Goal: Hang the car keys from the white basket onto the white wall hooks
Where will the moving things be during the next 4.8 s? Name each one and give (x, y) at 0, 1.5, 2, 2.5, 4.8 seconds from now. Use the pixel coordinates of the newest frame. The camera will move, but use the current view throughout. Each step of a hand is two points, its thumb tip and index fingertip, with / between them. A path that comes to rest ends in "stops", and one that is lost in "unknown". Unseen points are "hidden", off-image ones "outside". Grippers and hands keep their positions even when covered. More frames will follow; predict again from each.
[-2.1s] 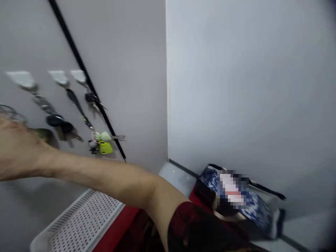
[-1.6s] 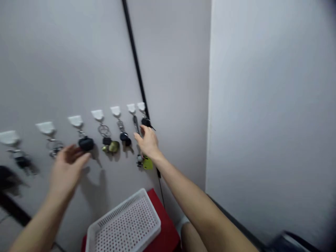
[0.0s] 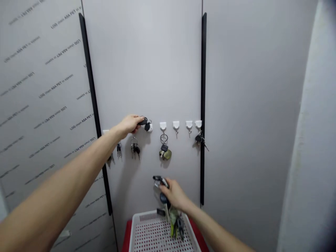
wide black car key bunch: (145, 124) hidden hidden hidden (157, 241)
keys with olive gourd charm: (165, 151) (163, 151) (180, 231) (180, 231) hidden
lanyard keychain with neon green tag: (175, 221) (156, 243) stops
pair of black-headed keys: (200, 139) (200, 139) (200, 139) (201, 139) (173, 236)
left hand: (145, 120)/(144, 125) (136, 148)/(129, 140) (135, 153)/(138, 149) (138, 208)/(142, 197) unknown
right hand: (161, 187)/(160, 188) (160, 138)/(160, 143) (173, 182)/(170, 182) (199, 140)/(202, 136) (180, 243)/(173, 237)

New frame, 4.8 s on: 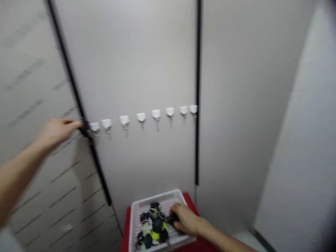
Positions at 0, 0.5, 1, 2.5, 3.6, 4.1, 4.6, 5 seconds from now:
lanyard keychain with neon green tag: (152, 233) (152, 233) (152, 233) (152, 233) (154, 223) (160, 213) (167, 199) (165, 204)
right hand: (178, 225)/(172, 219) (178, 230)/(176, 222) (187, 152)/(188, 171) (174, 210)/(170, 214) (157, 209)/(154, 206) (164, 196)/(163, 199) (168, 186)/(170, 191) (169, 179)/(170, 183)

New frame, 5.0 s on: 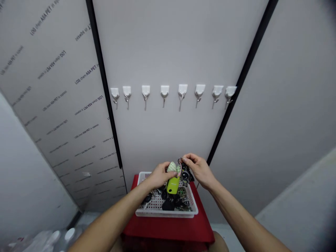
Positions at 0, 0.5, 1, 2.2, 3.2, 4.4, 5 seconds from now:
lanyard keychain with neon green tag: (173, 179) (173, 161) (174, 162) (190, 172) (225, 153) (211, 151) (211, 151)
left hand: (178, 174)/(178, 170) (173, 159)/(173, 154) (174, 161)/(169, 157) (192, 164)/(193, 153) (241, 113)/(233, 115) (189, 146)/(189, 143) (149, 190)/(154, 186)
right hand: (183, 158)/(182, 162) (193, 162)/(190, 168) (182, 158)/(177, 162) (193, 147)/(194, 150) (245, 98)/(245, 101) (230, 105)/(231, 106) (172, 187)/(169, 185)

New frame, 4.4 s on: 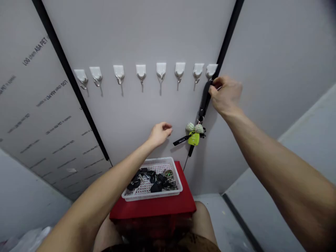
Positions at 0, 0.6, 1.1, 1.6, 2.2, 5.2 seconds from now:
bunch of several black and silver keys: hidden hidden (138, 166) (146, 160) (184, 110) hidden
left hand: (171, 130)/(172, 128) (136, 177)/(142, 172) (136, 163)/(137, 160) (146, 152)/(147, 147) (180, 112)/(178, 105) unknown
right hand: (210, 84)/(212, 85) (157, 171)/(154, 169) (149, 172)/(147, 174) (149, 155)/(147, 156) (192, 98)/(190, 104) (173, 166)/(170, 164)

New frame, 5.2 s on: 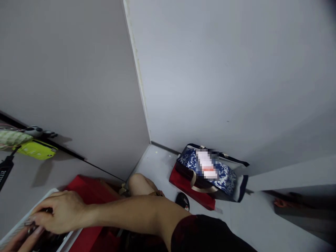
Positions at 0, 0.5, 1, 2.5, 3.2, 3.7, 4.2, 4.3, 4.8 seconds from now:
pair of black-headed keys: (36, 223) outside hidden hidden hidden hidden hidden hidden hidden
right hand: (33, 221)/(28, 220) outside unknown

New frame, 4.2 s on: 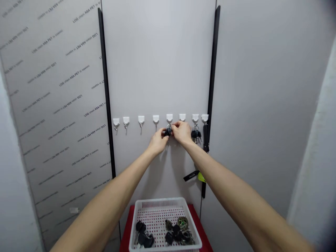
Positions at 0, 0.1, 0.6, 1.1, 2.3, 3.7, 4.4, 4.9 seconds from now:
large black car key bunch: (146, 240) (146, 240) (146, 240) (146, 240) (146, 240) (148, 238) (143, 189) (139, 135)
small black key bunch: (141, 227) (141, 227) (141, 227) (139, 224) (153, 148) (156, 134) stops
left hand: (167, 137)/(168, 130) (167, 140)/(168, 133) (138, 215)/(143, 209) (135, 223)/(142, 219) (152, 145)/(150, 145) (144, 237)/(151, 232) (144, 175)/(144, 177) (138, 126)/(137, 129)
right hand: (172, 126)/(170, 127) (173, 128)/(170, 128) (151, 215)/(147, 215) (144, 225)/(141, 224) (154, 141)/(153, 140) (156, 235)/(152, 240) (147, 173)/(146, 172) (142, 129)/(140, 124)

